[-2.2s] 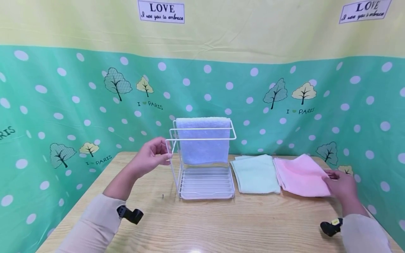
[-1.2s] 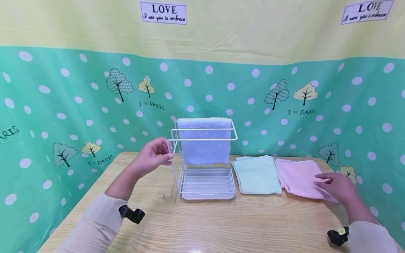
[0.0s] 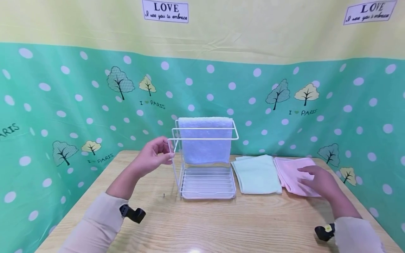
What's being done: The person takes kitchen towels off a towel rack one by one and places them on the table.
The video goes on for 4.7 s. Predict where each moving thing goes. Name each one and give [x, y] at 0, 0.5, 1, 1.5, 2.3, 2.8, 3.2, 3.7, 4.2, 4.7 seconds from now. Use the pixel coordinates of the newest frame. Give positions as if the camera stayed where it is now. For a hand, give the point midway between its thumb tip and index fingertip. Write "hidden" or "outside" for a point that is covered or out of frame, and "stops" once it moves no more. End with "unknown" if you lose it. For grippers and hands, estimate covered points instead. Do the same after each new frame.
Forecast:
right hand: [300, 178] [287, 169] [280, 164] [273, 158] [257, 139] [247, 125] [240, 117] [230, 111] [220, 108] [215, 111]

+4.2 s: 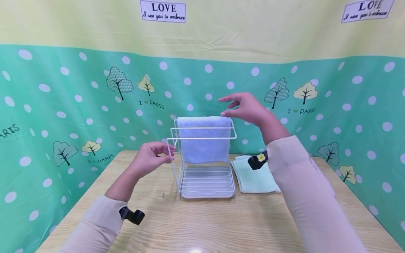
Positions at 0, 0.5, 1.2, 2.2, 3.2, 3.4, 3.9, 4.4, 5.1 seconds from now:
light blue towel: [204, 139] [204, 139] [204, 139] [205, 139] [210, 115] [215, 107] [222, 99] [234, 98] [249, 97]
right hand: [218, 108] [213, 111] [204, 117] [204, 119] [224, 93] [232, 88] [245, 81] [257, 83] [276, 81]

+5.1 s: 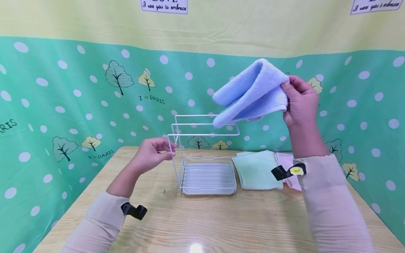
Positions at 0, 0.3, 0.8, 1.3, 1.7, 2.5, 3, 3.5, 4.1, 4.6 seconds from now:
light blue towel: [253, 93] [264, 89] [278, 104] [285, 119] [285, 132] [277, 156] [269, 173] [267, 196] [284, 209] [282, 213]
right hand: [282, 77] [297, 74] [309, 82] [315, 97] [314, 111] [303, 137] [292, 157] [292, 182] [310, 205] [306, 216]

